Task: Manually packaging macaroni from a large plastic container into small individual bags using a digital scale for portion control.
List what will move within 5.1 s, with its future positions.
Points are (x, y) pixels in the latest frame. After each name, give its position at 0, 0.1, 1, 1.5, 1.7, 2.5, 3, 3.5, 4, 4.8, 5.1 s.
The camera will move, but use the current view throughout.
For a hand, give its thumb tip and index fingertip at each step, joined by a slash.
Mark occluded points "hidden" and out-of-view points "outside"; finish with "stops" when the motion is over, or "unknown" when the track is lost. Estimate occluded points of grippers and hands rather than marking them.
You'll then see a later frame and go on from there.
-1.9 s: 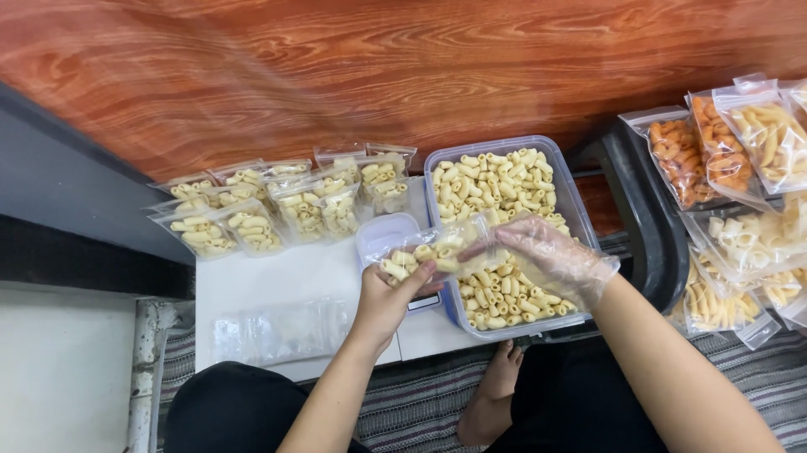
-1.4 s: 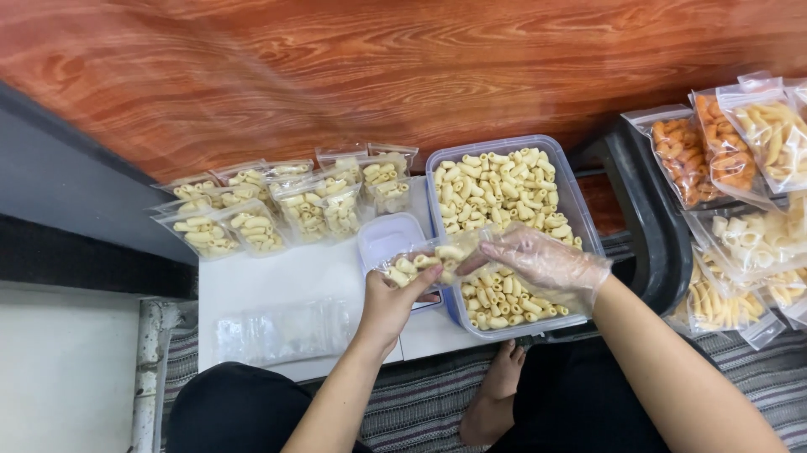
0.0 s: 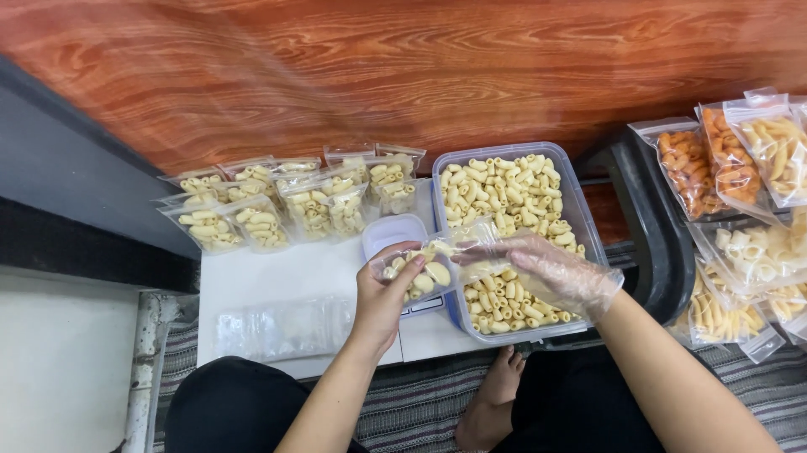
small clear zip bag of macaroni: (435, 263) (432, 260) (426, 262) (435, 267) (432, 272) (432, 267) (435, 274) (430, 265) (422, 220) (401, 268) (401, 268)
left hand: (422, 259)/(417, 245) (422, 256)/(416, 245) (421, 253)/(407, 246) (437, 271)/(426, 257) (441, 272)/(429, 259) (426, 260)/(415, 252) (439, 272)/(423, 256) (434, 270)/(416, 251) (329, 234)/(298, 213) (311, 231)/(297, 220) (373, 263)/(327, 227)
right hand: (511, 248)/(461, 259) (495, 253)/(454, 255) (488, 252)/(477, 238) (490, 262)/(479, 267) (479, 271)/(469, 281) (498, 248)/(461, 262) (479, 262)/(451, 283) (467, 262)/(468, 272) (462, 213)/(457, 211) (459, 231)/(461, 233) (469, 265)/(495, 279)

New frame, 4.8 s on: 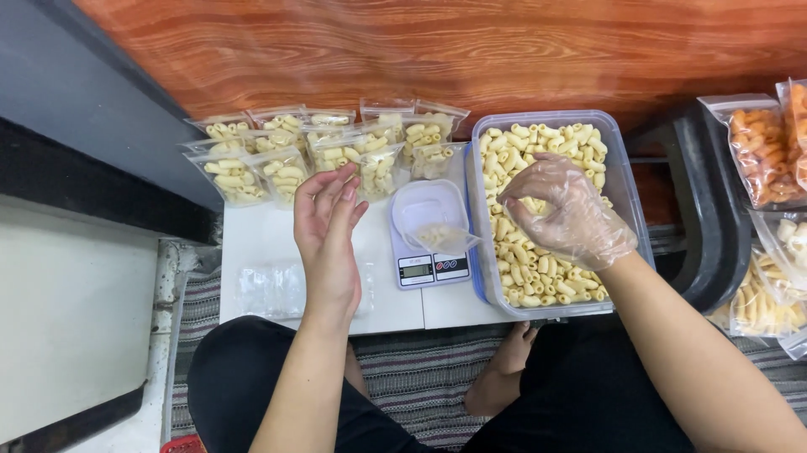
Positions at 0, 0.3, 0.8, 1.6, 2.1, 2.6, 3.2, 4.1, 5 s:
small clear zip bag of macaroni: (441, 238) (441, 238) (450, 234) (396, 236) (449, 296) (496, 310) (484, 275) (492, 269) (495, 270)
large plastic container of macaroni: (557, 211) (557, 211) (568, 214) (582, 215) stops
left hand: (353, 189)/(337, 176) (423, 230)/(373, 186) (437, 247)/(444, 235) (333, 188)/(339, 188) (415, 231)/(451, 243) (491, 267)/(489, 257) (527, 319)/(508, 245) (514, 289)/(483, 250) (517, 288)/(487, 240)
right hand: (506, 203)/(508, 205) (510, 240)/(536, 257) (495, 276)/(517, 280) (515, 239)/(518, 213) (523, 218)/(520, 213) (528, 220)/(530, 214) (536, 232)/(534, 230) (505, 251)/(496, 238) (521, 272)/(510, 238)

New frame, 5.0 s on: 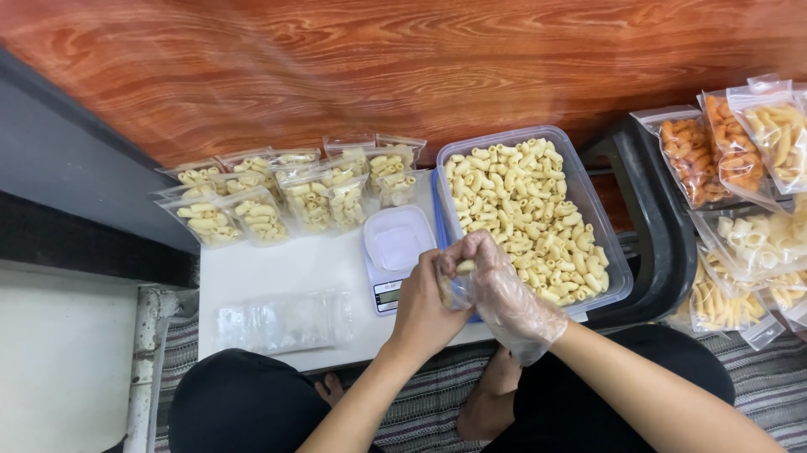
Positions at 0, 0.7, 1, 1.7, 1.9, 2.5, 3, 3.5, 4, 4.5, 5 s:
small clear zip bag of macaroni: (455, 286) (426, 340) (427, 338) (421, 224) (412, 240) (403, 255) (403, 255) (404, 257) (421, 274) (431, 271) (437, 270)
left hand: (477, 301)/(445, 258) (463, 287)/(474, 309) (475, 286)/(481, 313) (347, 228)/(323, 202) (331, 227)/(316, 204) (335, 228)/(332, 212) (337, 229)/(335, 212) (359, 231)/(362, 223) (453, 291)/(411, 227) (457, 283)/(423, 233) (458, 281)/(427, 237)
right hand: (471, 286)/(460, 255) (473, 295)/(475, 317) (479, 305)/(461, 330) (451, 218)/(445, 218) (427, 247)/(419, 249) (443, 247)/(439, 252) (445, 252)/(442, 251) (430, 277)/(423, 270) (449, 266)/(437, 264) (495, 275)/(491, 252) (500, 244)/(498, 241)

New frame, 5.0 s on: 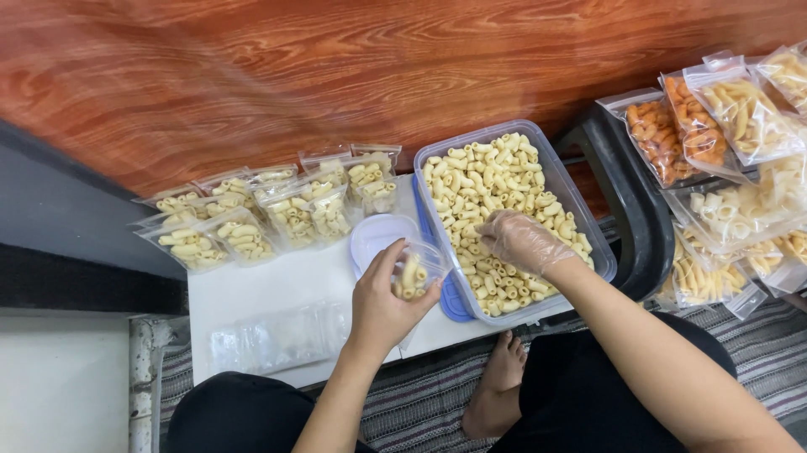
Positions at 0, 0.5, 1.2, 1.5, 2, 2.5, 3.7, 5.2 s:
small clear zip bag of macaroni: (416, 273) (421, 279) (407, 257) (392, 237) (387, 267) (392, 270) (400, 246) (428, 270)
left hand: (438, 283)/(404, 241) (442, 290)/(405, 246) (444, 283)/(388, 216) (348, 251)/(337, 238) (358, 262)/(355, 277) (333, 260)/(332, 267) (437, 278)/(384, 214) (451, 288)/(424, 243)
right hand: (481, 242)/(480, 238) (438, 267)/(440, 255) (437, 250)/(435, 246) (423, 239)/(412, 237) (412, 282)/(409, 282) (432, 249)/(426, 248) (429, 233)/(426, 244) (469, 261)/(451, 235)

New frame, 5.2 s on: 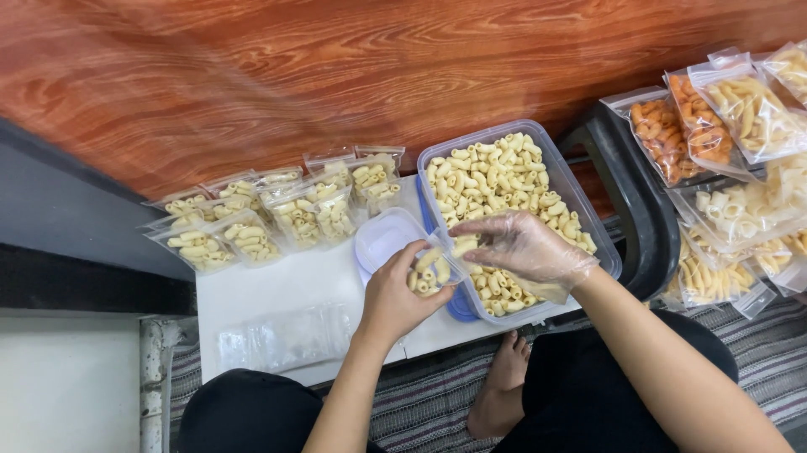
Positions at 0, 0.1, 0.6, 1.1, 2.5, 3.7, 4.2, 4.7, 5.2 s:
small clear zip bag of macaroni: (431, 271) (430, 270) (427, 265) (420, 274) (424, 323) (416, 340) (410, 331) (412, 235) (390, 263)
left hand: (454, 289)/(428, 244) (451, 287)/(424, 242) (442, 282)/(413, 239) (444, 288)/(411, 245) (425, 271)/(455, 301) (440, 285)/(458, 310) (426, 273)/(445, 304) (372, 261)/(344, 254) (351, 249)/(340, 243)
right hand: (472, 261)/(454, 236) (470, 263)/(451, 234) (456, 254)/(445, 245) (446, 274)/(433, 261) (457, 292)/(445, 296) (438, 305)/(444, 324) (443, 294)/(438, 294) (435, 233)/(431, 234) (411, 279)/(405, 282)

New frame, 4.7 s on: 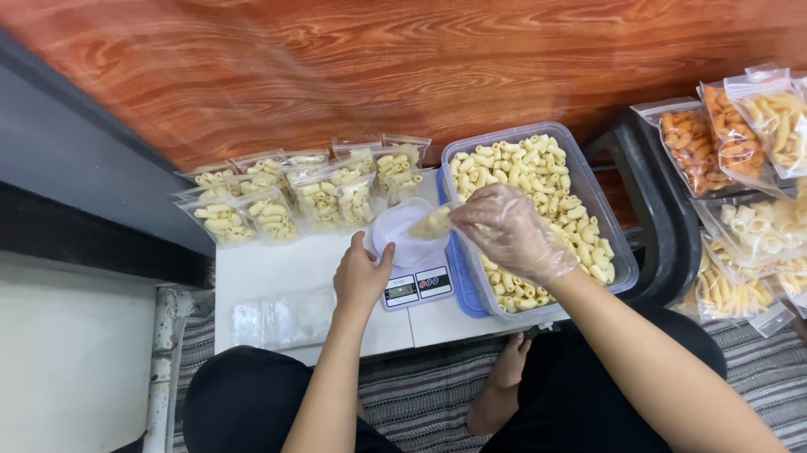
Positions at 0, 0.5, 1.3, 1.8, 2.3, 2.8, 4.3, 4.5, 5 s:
small clear zip bag of macaroni: (434, 223) (409, 249) (415, 252) (432, 257) (398, 276) (405, 301) (405, 298) (399, 282) (394, 306)
left hand: (390, 247)/(362, 238) (372, 232)/(360, 227) (418, 288)/(420, 239) (434, 279)/(406, 228) (417, 268)/(398, 248) (414, 274)/(411, 265) (407, 264)/(409, 262) (402, 260)/(407, 262) (403, 265)/(403, 268)
right hand: (460, 221)/(455, 222) (431, 265)/(425, 266) (462, 230)/(457, 232) (436, 279)/(430, 225) (425, 276)/(431, 284) (417, 285)/(412, 269) (420, 263)/(423, 266) (412, 265)/(424, 269) (411, 268)/(430, 280)

